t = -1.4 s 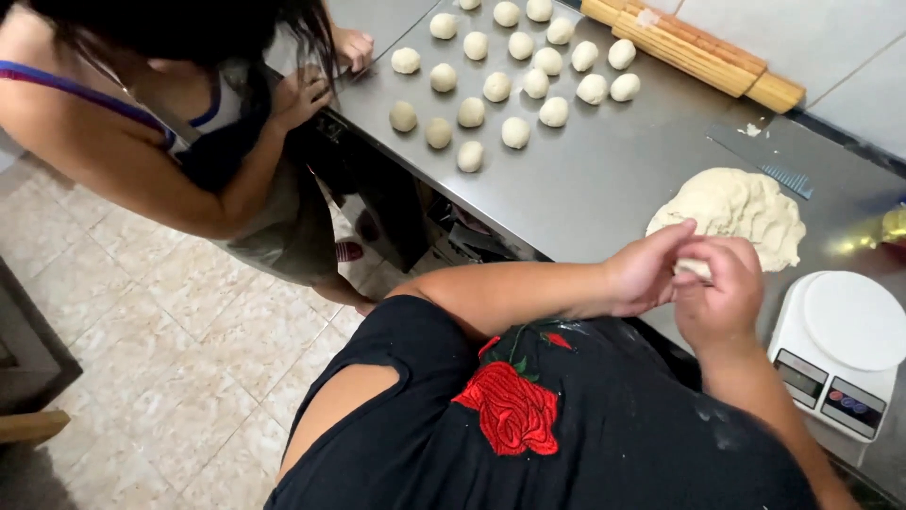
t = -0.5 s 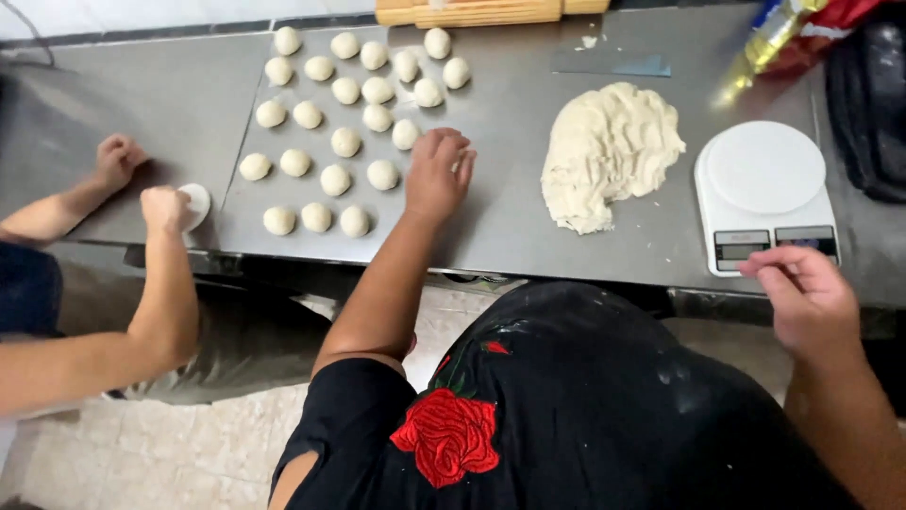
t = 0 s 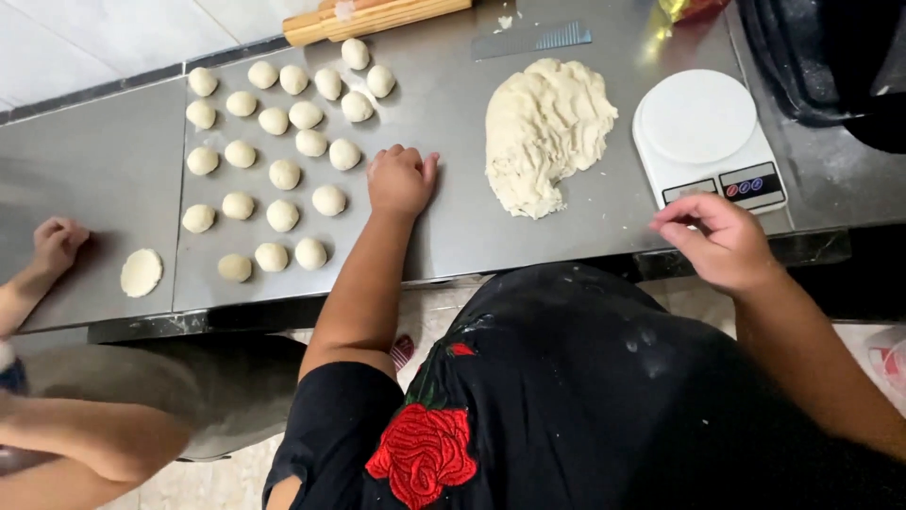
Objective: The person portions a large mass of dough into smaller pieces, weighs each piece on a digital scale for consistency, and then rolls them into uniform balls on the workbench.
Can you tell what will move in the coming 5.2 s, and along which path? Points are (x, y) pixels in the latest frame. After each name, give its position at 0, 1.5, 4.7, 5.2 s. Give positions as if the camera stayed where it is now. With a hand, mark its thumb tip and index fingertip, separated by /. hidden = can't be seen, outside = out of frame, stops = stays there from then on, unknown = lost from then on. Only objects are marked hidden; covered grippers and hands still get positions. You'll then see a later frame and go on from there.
left hand: (434, 157)/(416, 174) (438, 181)/(417, 148) (469, 204)/(438, 176) (433, 178)/(427, 164)

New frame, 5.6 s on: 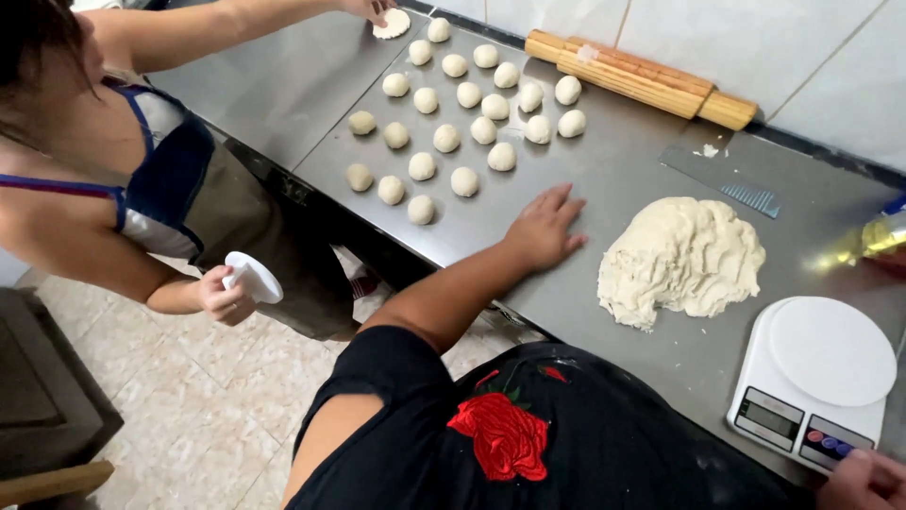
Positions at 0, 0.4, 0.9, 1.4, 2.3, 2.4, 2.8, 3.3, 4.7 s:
left hand: (583, 240)/(580, 202) (528, 250)/(539, 241) (557, 204)/(556, 180) (591, 214)/(597, 166) (529, 256)/(546, 242) (529, 267)/(546, 255) (547, 218)/(559, 198) (580, 215)/(590, 179) (497, 218)/(504, 201)

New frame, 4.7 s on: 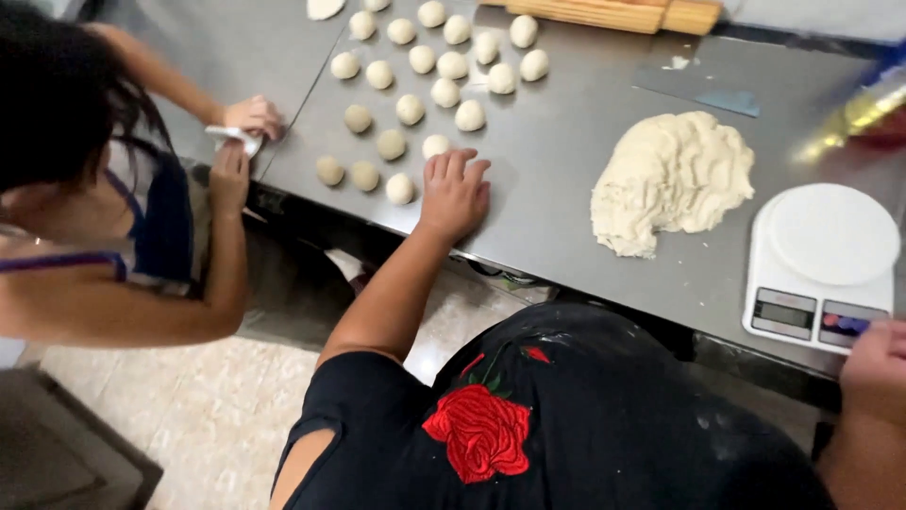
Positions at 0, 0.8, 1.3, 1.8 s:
small irregular piece of dough: hidden hidden (655, 227) (751, 250)
left hand: (481, 184)/(485, 165) (644, 193)/(659, 179) (690, 254)/(660, 221) (749, 283)/(747, 219)
right hand: (884, 326)/(883, 330) (889, 325)/(888, 329) (862, 319)/(866, 319) (712, 274)/(756, 223)

